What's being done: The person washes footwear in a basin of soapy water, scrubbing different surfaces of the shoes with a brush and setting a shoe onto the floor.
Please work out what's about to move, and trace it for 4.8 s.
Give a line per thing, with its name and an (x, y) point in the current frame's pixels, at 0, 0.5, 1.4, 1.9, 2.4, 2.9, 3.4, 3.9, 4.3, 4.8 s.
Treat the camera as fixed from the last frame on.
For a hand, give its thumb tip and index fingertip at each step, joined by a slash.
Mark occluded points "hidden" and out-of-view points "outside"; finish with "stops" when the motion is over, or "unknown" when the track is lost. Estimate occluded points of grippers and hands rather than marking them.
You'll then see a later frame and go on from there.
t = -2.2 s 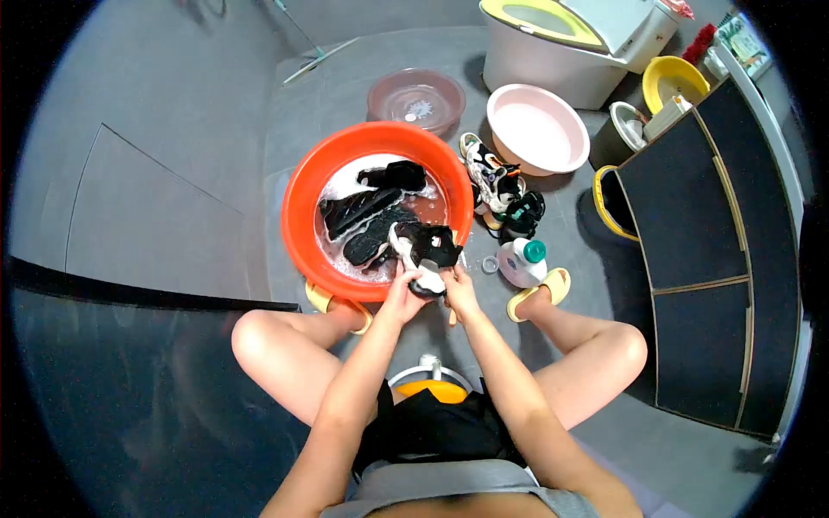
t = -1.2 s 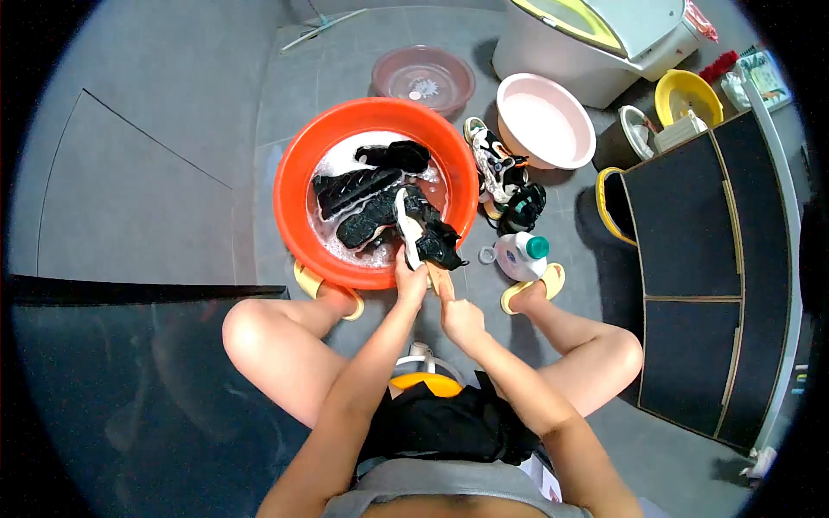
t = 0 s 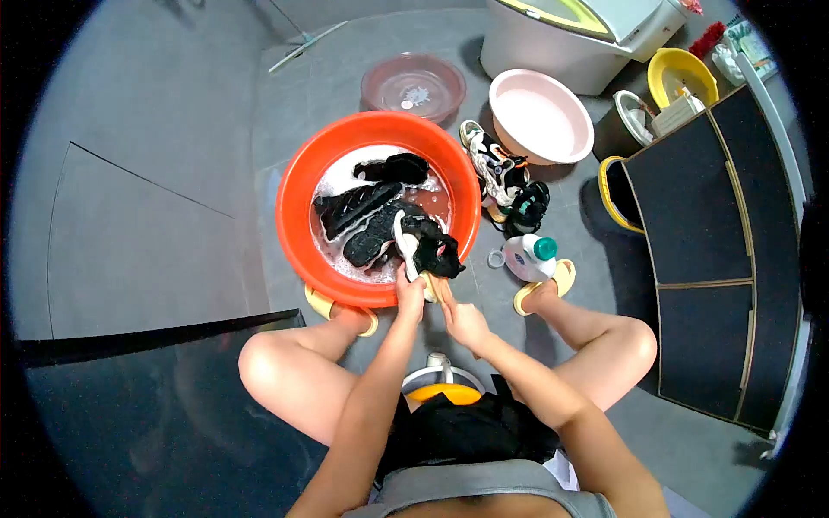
black and white sandal: (426, 250) (428, 252) (423, 255) (424, 253) (418, 255) (429, 263) (421, 266) (442, 262) (447, 257) (423, 234)
wooden scrub brush: (442, 293) (443, 297) (445, 284) (435, 281) (427, 274) (467, 288) (410, 264) (476, 317) (479, 300) (458, 263)
left hand: (425, 281)/(412, 261) (422, 288)/(415, 266) (397, 271)/(398, 254) (401, 265)/(402, 254) (394, 264)/(396, 253) (424, 293)/(408, 269) (401, 262)/(405, 260) (436, 271)/(426, 242) (440, 276)/(434, 232) (413, 254)/(412, 226)
right hand: (443, 304)/(444, 291) (445, 310)/(446, 288) (459, 302)/(456, 292) (436, 289)/(426, 273) (430, 283)/(424, 266) (444, 263)/(444, 260) (418, 284)/(418, 284) (452, 276)/(443, 278) (460, 261)/(452, 263) (467, 276)/(462, 263)

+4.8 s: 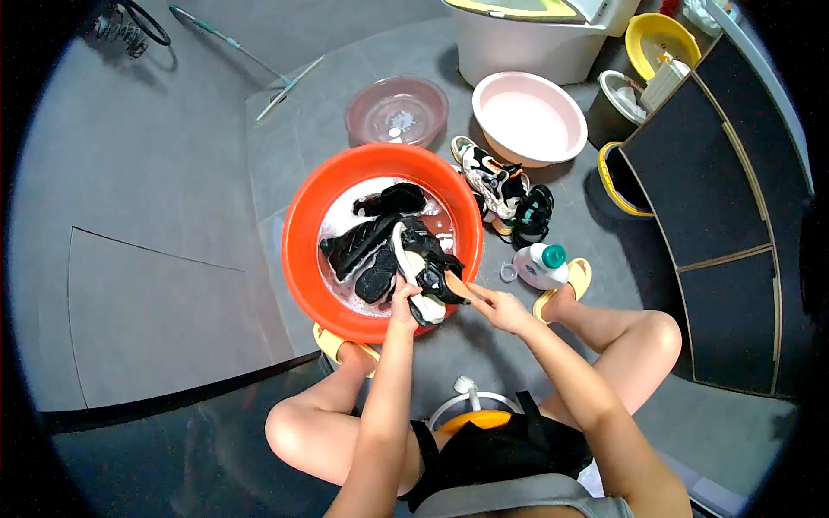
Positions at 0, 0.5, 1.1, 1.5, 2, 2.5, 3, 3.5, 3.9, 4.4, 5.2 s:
black and white sandal: (425, 267) (440, 264) (421, 259) (427, 241) (420, 246) (414, 270) (415, 250) (416, 257) (429, 248) (421, 246) (417, 248)
wooden scrub brush: (464, 290) (468, 262) (456, 279) (465, 244) (445, 236) (436, 226) (409, 272) (414, 255) (415, 247) (411, 267) (440, 287)
left hand: (417, 289)/(413, 259) (446, 291)/(417, 247) (421, 276)/(396, 240) (444, 277)/(437, 241) (423, 287)/(418, 251) (408, 301)/(407, 268) (415, 288)/(393, 261) (417, 288)/(397, 262) (425, 287)/(406, 264) (400, 261)/(413, 256) (404, 264)/(414, 264)
right hand: (473, 303)/(468, 289) (464, 264)/(469, 270) (469, 291)/(466, 289) (474, 263)/(471, 258) (449, 250)/(447, 247) (434, 239)/(438, 223) (416, 285)/(416, 271) (415, 263)/(418, 251) (414, 252)/(421, 242) (416, 277)/(420, 267) (420, 258)/(430, 267)

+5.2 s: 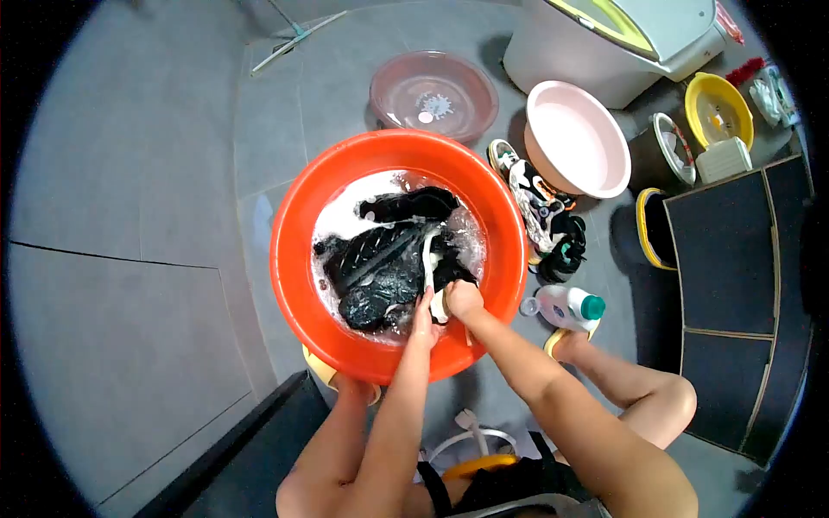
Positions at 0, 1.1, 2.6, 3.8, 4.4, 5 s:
black and white sandal: (443, 269) (456, 260) (451, 271) (458, 281) (451, 274) (446, 267)
wooden scrub brush: (464, 320) hidden (465, 308) (474, 303) (457, 302) (466, 307)
left hand: (427, 288)/(434, 286) (434, 283)/(451, 277) (424, 289)/(441, 279) (427, 287)/(448, 282) (428, 289)/(443, 284) (424, 288)/(441, 283)
right hand: (446, 283)/(453, 293) (450, 281)/(457, 270) (485, 340)/(483, 324) (510, 330)/(493, 303) (456, 303)/(460, 291) (447, 283)/(453, 280)

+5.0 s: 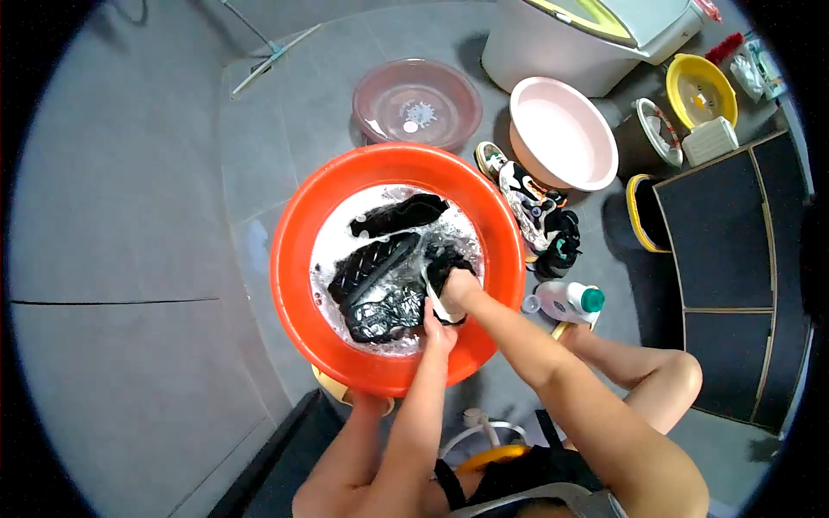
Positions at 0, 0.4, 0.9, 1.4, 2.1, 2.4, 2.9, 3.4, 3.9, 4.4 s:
black and white sandal: (446, 277) (442, 277) (441, 275) (430, 262) (436, 256) (438, 258) (454, 254) (446, 249) stops
black and white sandal: (386, 312) (386, 312) (386, 312) (386, 312) (386, 312) (386, 312) (410, 313) (398, 335) (414, 323) (425, 319)
wooden scrub brush: (469, 314) (476, 318) (487, 324) (505, 319) (461, 265) (465, 259) (446, 269) (474, 317) (484, 334) hidden
left hand: (426, 298)/(442, 291) (422, 297)/(441, 290) (418, 298)/(434, 287) (397, 295)/(406, 276) (445, 301)/(435, 262) (441, 301)/(426, 261) (400, 340)/(395, 304) (399, 347)/(379, 322) (397, 328)/(434, 315) (416, 322)/(437, 310)
right hand: (448, 292)/(453, 287) (452, 296)/(456, 296) (512, 350)/(505, 335) (518, 344)/(511, 335) (455, 280)/(461, 251) (459, 265)/(474, 242) (448, 277)/(450, 261) (473, 331)/(472, 310) (498, 359)/(493, 341) (413, 305)/(412, 302)

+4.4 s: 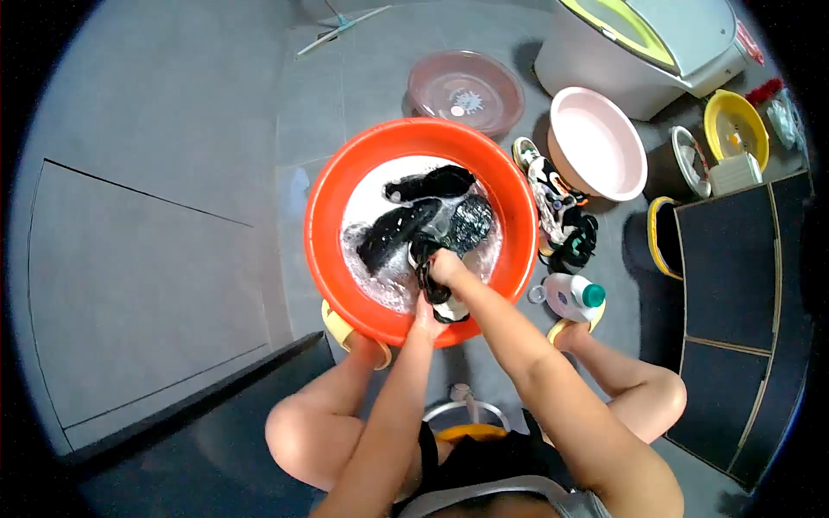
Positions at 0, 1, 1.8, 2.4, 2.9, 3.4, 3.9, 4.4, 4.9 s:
black and white sandal: (437, 277) (437, 275) (447, 270) (428, 247) (425, 254) (431, 256) (438, 269) (418, 261) (426, 269)
wooden scrub brush: hidden hidden (480, 297) (482, 263) (478, 255) (423, 273) (421, 284) (453, 247) (445, 229)
left hand: (428, 279)/(449, 273) (423, 278)/(440, 271) (435, 275)/(443, 270) (428, 277)/(399, 250) (418, 294)/(384, 271) (414, 294)/(390, 270) (420, 303)/(398, 281) (406, 295)/(397, 258) (406, 293)/(405, 256)
right hand: (428, 263)/(428, 262) (452, 282)/(455, 282) (480, 301)/(471, 290) (476, 269)/(484, 261) (470, 255)/(479, 242) (426, 293)/(430, 293) (435, 295)/(441, 297) (452, 267)/(457, 255) (449, 246)/(455, 221)

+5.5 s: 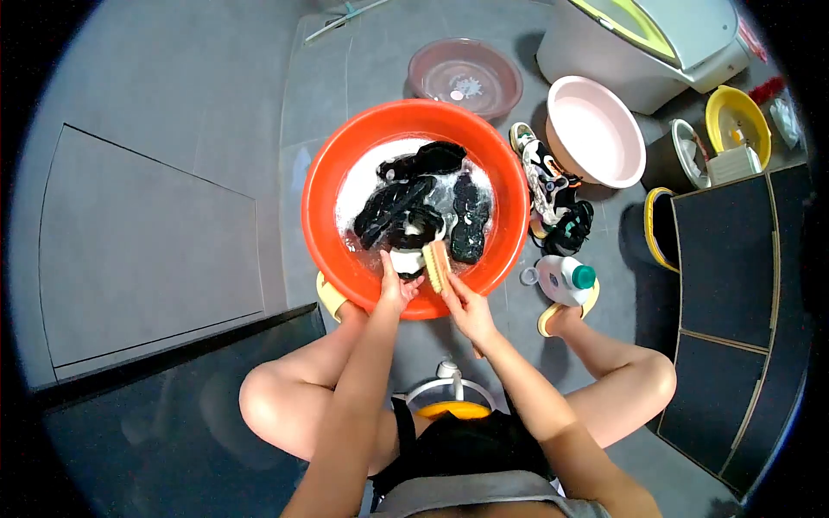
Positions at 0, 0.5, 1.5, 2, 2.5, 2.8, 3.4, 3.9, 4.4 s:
wooden scrub brush: (439, 272) (403, 269) (401, 256) (400, 252) (443, 268) (430, 249) (443, 271) (449, 271) (492, 248)
left hand: (380, 250)/(410, 254) (389, 263)/(389, 259) (403, 266)/(399, 267) (395, 262)/(394, 259) (394, 258)/(382, 257) (405, 256)/(385, 249) (414, 263)/(391, 252) (415, 263)/(393, 250) (398, 255)/(384, 236)
right hand: (447, 292)/(450, 273) (411, 282)/(411, 277) (409, 265)/(408, 256) (408, 262)/(405, 249) (443, 278)/(445, 266) (430, 256)/(431, 253) (431, 240)/(436, 241) (432, 241)/(434, 243) (486, 262)/(498, 242)

